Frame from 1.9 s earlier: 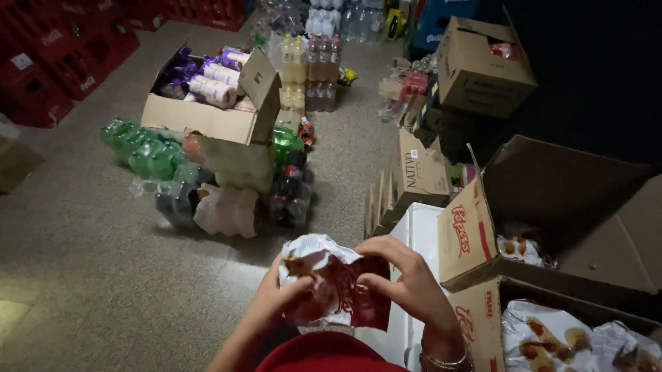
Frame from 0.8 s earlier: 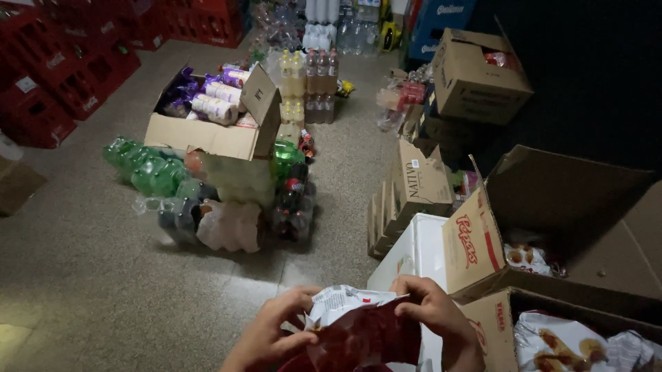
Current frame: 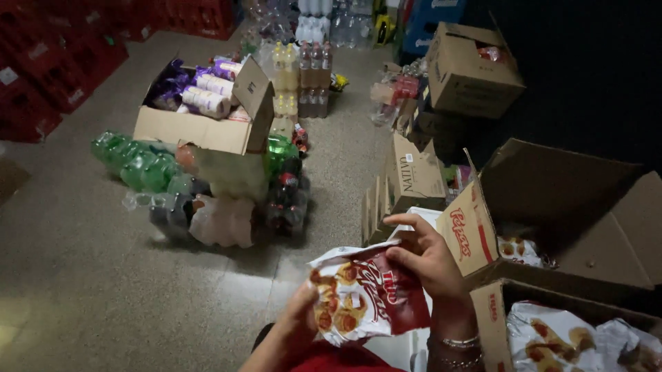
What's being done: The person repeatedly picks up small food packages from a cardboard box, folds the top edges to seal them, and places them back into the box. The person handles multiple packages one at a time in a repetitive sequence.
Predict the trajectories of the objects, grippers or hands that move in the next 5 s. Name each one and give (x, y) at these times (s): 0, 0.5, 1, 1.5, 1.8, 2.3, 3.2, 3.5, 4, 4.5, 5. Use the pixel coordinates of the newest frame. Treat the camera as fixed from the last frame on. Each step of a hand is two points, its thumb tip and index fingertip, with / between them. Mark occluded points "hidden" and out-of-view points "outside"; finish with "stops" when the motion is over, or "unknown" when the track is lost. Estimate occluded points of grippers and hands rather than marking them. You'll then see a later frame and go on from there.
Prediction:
red and white cookie package: (367, 295) (334, 256) (350, 259) (312, 231) (324, 250) (336, 300) (330, 321) (326, 318) (331, 314) (333, 331) (363, 331)
left hand: (320, 282)/(354, 258) (313, 274)/(324, 253) (333, 284)/(341, 263) (310, 271)/(329, 252) (306, 290)/(322, 250) (307, 281)/(302, 274) (308, 308)/(301, 315) (302, 305)/(294, 311) (308, 309)/(295, 309) (297, 313)/(272, 304) (335, 327)/(350, 285)
right hand: (387, 251)/(385, 222) (377, 245)/(367, 244) (394, 235)/(384, 242) (315, 287)/(330, 255) (348, 278)/(366, 241) (361, 291)/(367, 259) (371, 311)/(365, 310) (368, 310)/(354, 304) (375, 297)/(368, 298) (398, 343)/(394, 346) (385, 339)/(382, 334)

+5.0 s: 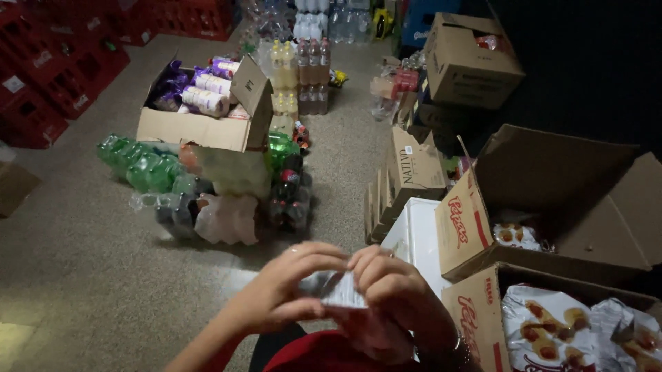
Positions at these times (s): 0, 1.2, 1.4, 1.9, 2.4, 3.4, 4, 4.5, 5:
red and white cookie package: (350, 308) (330, 266) (337, 267) (345, 254) (333, 258) (337, 301) (329, 306) (328, 281) (355, 265)
left hand: (323, 305)/(340, 268) (304, 237)/(318, 231) (317, 255)/(329, 225) (315, 278)/(315, 222) (326, 282)/(330, 255) (314, 259)/(314, 264) (307, 252)/(304, 258) (281, 226)/(280, 237) (282, 249)/(288, 251)
right hand: (368, 312)/(367, 310) (347, 249)/(361, 223) (350, 252)/(356, 223) (351, 268)/(380, 219) (365, 263)/(363, 249) (359, 280)/(357, 266) (355, 280)/(354, 284) (389, 267)/(373, 258) (405, 236)/(398, 240)

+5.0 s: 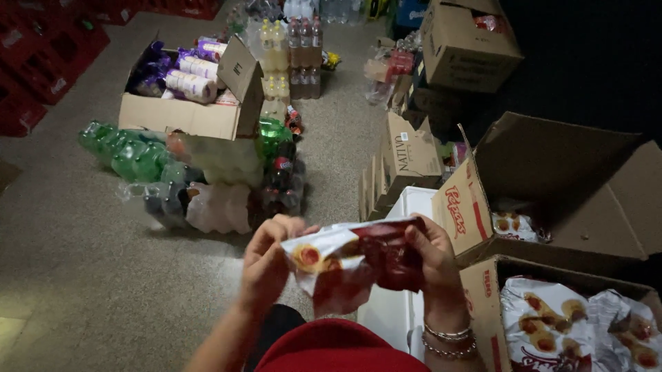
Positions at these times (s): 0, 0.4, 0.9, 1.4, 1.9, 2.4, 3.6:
red and white cookie package: (354, 260) (351, 252) (333, 229) (327, 223) (328, 243) (333, 237) (553, 328)
left hand: (277, 245)/(283, 246) (317, 259)/(331, 241) (321, 265)/(308, 239) (327, 268)/(303, 231) (323, 285)/(315, 247) (332, 272)/(305, 229) (348, 214)/(363, 204)
right hand: (406, 229)/(398, 233) (388, 224)/(383, 224) (389, 219)/(377, 228) (378, 236)/(366, 215) (338, 281)/(347, 229) (349, 280)/(349, 232) (614, 370)/(643, 369)

